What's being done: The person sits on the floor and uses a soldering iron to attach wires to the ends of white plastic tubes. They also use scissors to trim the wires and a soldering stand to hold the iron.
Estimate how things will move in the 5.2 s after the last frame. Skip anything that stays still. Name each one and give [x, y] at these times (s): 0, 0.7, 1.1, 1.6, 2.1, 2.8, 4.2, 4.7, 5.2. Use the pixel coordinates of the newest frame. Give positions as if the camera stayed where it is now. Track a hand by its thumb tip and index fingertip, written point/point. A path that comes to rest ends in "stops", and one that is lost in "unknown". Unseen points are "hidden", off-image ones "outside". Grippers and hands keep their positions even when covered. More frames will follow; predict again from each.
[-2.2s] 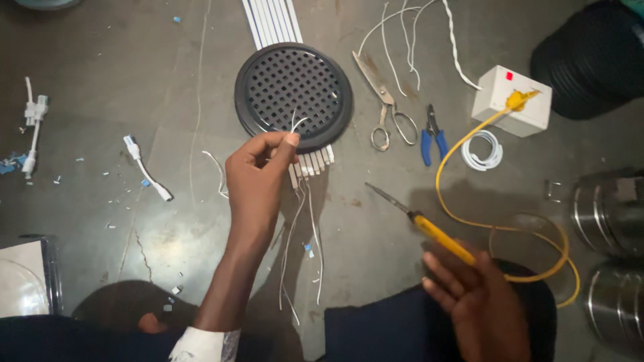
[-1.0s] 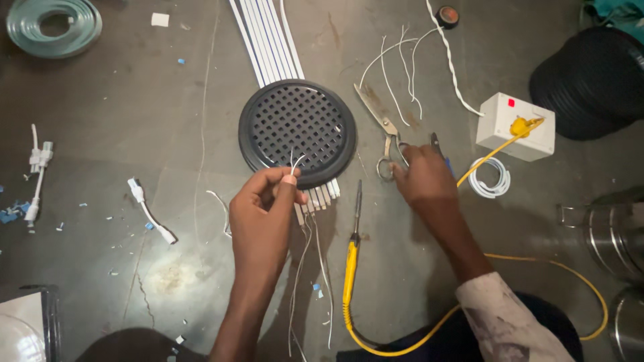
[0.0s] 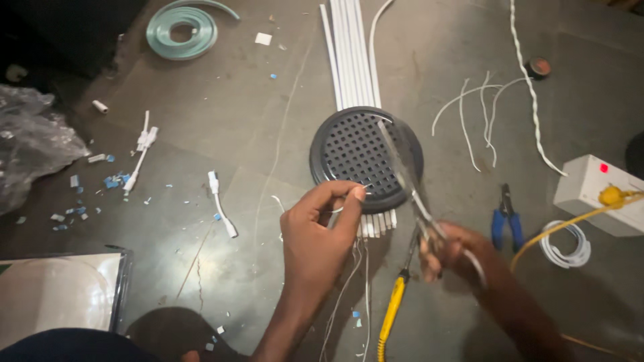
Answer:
metal scissors: [423, 213] [390, 229] [384, 228] [389, 227] [409, 212] [386, 230] [433, 185] [458, 154] [455, 164]
pair of thin white wires: [352, 198] [345, 198] [343, 198] [344, 199] [343, 183] [349, 181] [342, 182] [348, 191] [356, 195]
left hand: [359, 191]/[359, 190] [354, 193]/[351, 183] [354, 193]/[352, 182] [353, 194]/[351, 182] [348, 182]/[355, 184] [349, 186]/[353, 180] [344, 186]/[348, 186] [347, 195]/[350, 186] [353, 196]/[357, 192]
right hand: [451, 241]/[425, 247] [430, 272]/[410, 270] [426, 273]/[412, 272] [412, 266]/[413, 272] [431, 248]/[423, 259] [414, 264]/[400, 275] [436, 226]/[439, 232] [462, 185]/[470, 182] [432, 266]/[449, 280]

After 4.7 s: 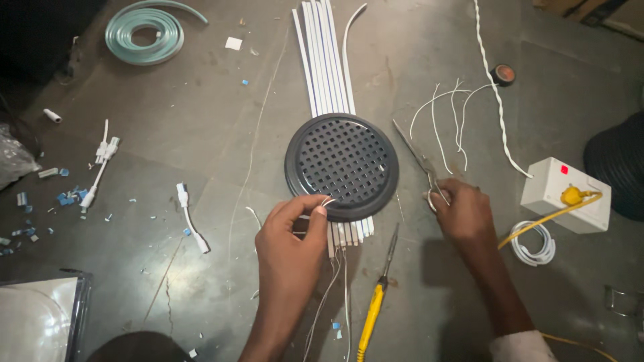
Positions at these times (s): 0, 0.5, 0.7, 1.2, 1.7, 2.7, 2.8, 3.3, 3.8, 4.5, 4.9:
yellow soldering iron: [378, 296] [378, 296] [377, 301] [456, 296] [607, 266] [607, 240] [576, 233] [573, 224] [571, 240] [502, 245] [497, 243]
pair of thin white wires: [322, 205] [329, 208] [335, 211] [335, 218] [327, 214] [331, 216] [332, 217] [294, 236] [312, 199] [332, 207] [327, 204]
left hand: [321, 209]/[324, 200] [327, 210]/[331, 206] [333, 214]/[338, 215] [333, 219]/[338, 223] [324, 212]/[329, 214] [330, 216]/[332, 217] [330, 217]/[333, 218] [364, 256]/[368, 239] [375, 238]/[378, 222] [331, 214]/[333, 202] [326, 210]/[327, 199]
right hand: [430, 195]/[437, 191] [404, 274]/[420, 288] [365, 326]/[390, 333] [473, 341]/[482, 321] outside outside outside outside outside/[616, 238] [533, 230]/[524, 235] [524, 227]/[511, 235]

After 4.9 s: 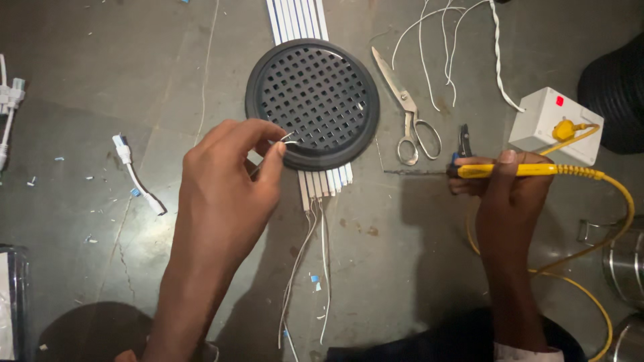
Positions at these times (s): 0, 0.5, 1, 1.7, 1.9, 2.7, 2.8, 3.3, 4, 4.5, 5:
yellow soldering iron: [477, 171] [476, 170] [468, 168] [466, 162] [464, 163] [467, 164] [468, 163] [458, 162] [428, 170] [419, 172] [406, 182]
pair of thin white wires: [282, 142] [285, 145] [299, 175] [332, 220] [337, 223] [352, 216] [356, 214] [330, 212] [315, 215] stops
left hand: [281, 149]/[281, 135] [282, 150]/[282, 138] [296, 179]/[294, 185] [329, 224]/[330, 225] [338, 230]/[338, 227] [353, 223]/[344, 212] [353, 222]/[348, 215] [328, 214]/[332, 225] [311, 212]/[320, 224] stops
right hand: [509, 151]/[494, 162] [509, 150]/[502, 156] [504, 148]/[500, 154] [504, 144]/[496, 146] [502, 146]/[480, 158] [505, 144]/[496, 149] [505, 145]/[495, 149] [497, 145]/[489, 151] [466, 151]/[454, 161] [450, 163]/[451, 154] [430, 167]/[435, 159]

